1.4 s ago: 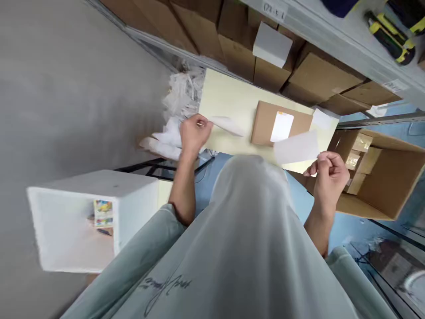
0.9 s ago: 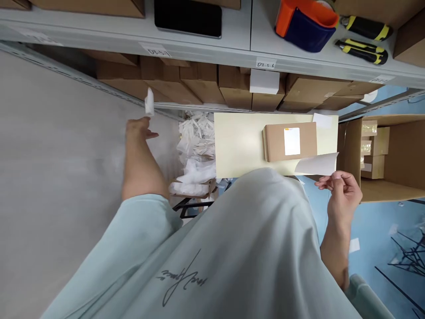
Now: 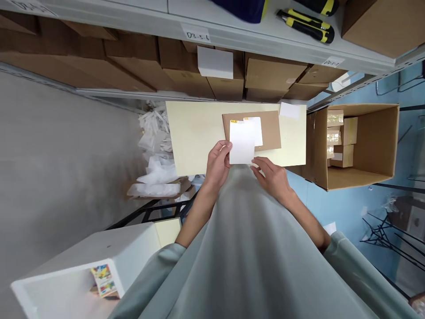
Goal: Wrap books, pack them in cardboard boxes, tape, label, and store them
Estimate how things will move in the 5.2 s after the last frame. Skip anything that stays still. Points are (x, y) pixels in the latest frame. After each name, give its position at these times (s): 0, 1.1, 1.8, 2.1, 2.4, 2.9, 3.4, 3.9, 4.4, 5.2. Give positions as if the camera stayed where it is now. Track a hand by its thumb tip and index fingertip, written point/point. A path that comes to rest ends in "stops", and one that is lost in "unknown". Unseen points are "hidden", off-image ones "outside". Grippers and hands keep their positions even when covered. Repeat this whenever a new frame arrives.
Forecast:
white shipping label: (242, 143) (266, 137) (254, 130) stops
left hand: (233, 142)/(230, 147) (261, 141)/(255, 145) (245, 133)/(245, 134) (245, 133)/(245, 135) (246, 134)/(245, 136) (247, 137)/(244, 133) (253, 129)/(252, 120) (254, 136)/(248, 119) stops
right hand: (253, 167)/(250, 163) (271, 142)/(272, 144) (264, 133)/(264, 134) (264, 133)/(264, 134) (264, 133)/(264, 134) (257, 135)/(261, 134) (258, 124)/(254, 120) (256, 131)/(256, 118) stops

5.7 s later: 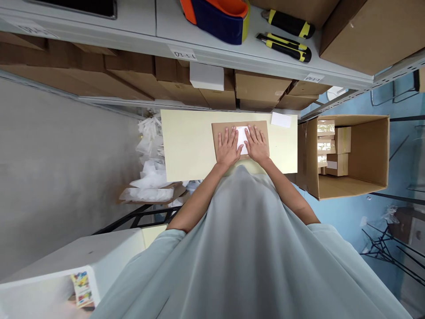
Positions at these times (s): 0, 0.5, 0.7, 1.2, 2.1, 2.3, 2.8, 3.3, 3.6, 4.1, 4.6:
small taped cardboard box: (240, 141) (240, 141) (240, 141) (240, 141) (240, 141) (240, 141) (240, 141) (240, 141) (240, 140) (240, 152) (243, 160)
left hand: (243, 144)/(238, 130) (243, 145)/(238, 130) (243, 145)/(238, 130) (243, 145)/(238, 130) (242, 145)/(238, 130) (242, 145)/(238, 130) (242, 144)/(239, 130) (216, 155)/(207, 146) (226, 157)/(211, 146) (221, 149)/(217, 148) (222, 155)/(220, 154)
right hand: (245, 141)/(245, 129) (245, 141)/(245, 129) (245, 141)/(245, 129) (245, 141)/(245, 129) (245, 141)/(246, 129) (245, 141)/(246, 129) (246, 141)/(246, 128) (273, 152)/(277, 143) (265, 155)/(269, 146) (266, 152)/(269, 148) (271, 169)/(272, 163)

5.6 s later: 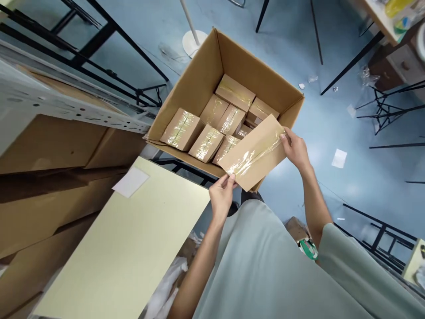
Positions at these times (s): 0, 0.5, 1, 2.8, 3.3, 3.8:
small taped cardboard box: (254, 152) (247, 157) (246, 156) (252, 132) (255, 133) (255, 133)
left hand: (233, 175)/(232, 173) (244, 171)/(241, 174) (245, 165)/(244, 169) (239, 137)/(238, 135) (238, 146)/(241, 145) outside
right hand: (280, 135)/(277, 129) (260, 144)/(258, 139) (258, 148)/(255, 141) (254, 147)/(262, 144) (246, 132)/(248, 129) (163, 285)/(165, 265)

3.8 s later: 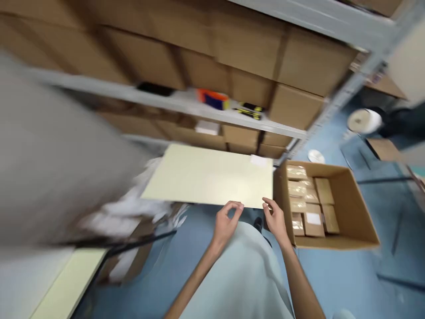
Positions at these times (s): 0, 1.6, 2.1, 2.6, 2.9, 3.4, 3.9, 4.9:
pink book with rainbow frame: hidden outside outside outside outside outside hidden (125, 181)
left hand: (242, 205)/(241, 212) outside outside outside outside outside unknown
right hand: (264, 203)/(261, 199) outside outside outside outside outside outside (133, 195)/(152, 178)

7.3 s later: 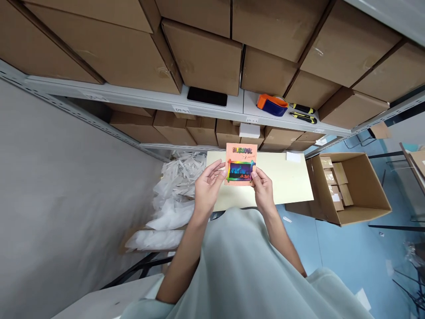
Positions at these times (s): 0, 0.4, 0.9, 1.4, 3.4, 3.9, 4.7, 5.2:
pink book with rainbow frame: (241, 165) (241, 171) (245, 175) (227, 182) hidden hidden (220, 166) (220, 166)
left hand: (226, 170)/(223, 161) (231, 174)/(227, 169) (228, 180)/(224, 178) (218, 187)/(216, 181) (168, 237)/(166, 238) unknown
right hand: (252, 171)/(245, 165) (254, 176)/(252, 171) (251, 177)/(251, 174) (231, 180)/(232, 180) (170, 234)/(171, 237) (178, 226)/(177, 223) (176, 224)/(178, 225) (175, 233)/(176, 235)

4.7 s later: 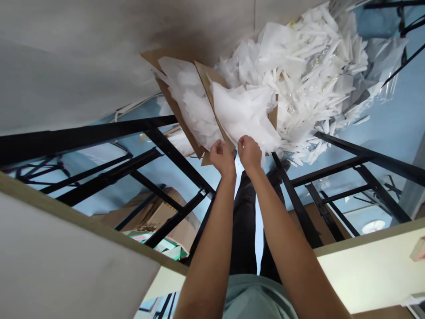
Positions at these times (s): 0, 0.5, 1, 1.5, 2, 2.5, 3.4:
white wrapping sheet: (244, 115) (249, 122) (239, 133) hidden outside outside outside
left hand: (223, 142)/(221, 139) (231, 136)/(228, 138) (218, 148)/(220, 149) unknown
right hand: (241, 141)/(239, 141) (230, 155)/(227, 155) (234, 155)/(244, 147) outside/(414, 316) (402, 289)/(408, 282) (387, 304)/(392, 294) outside

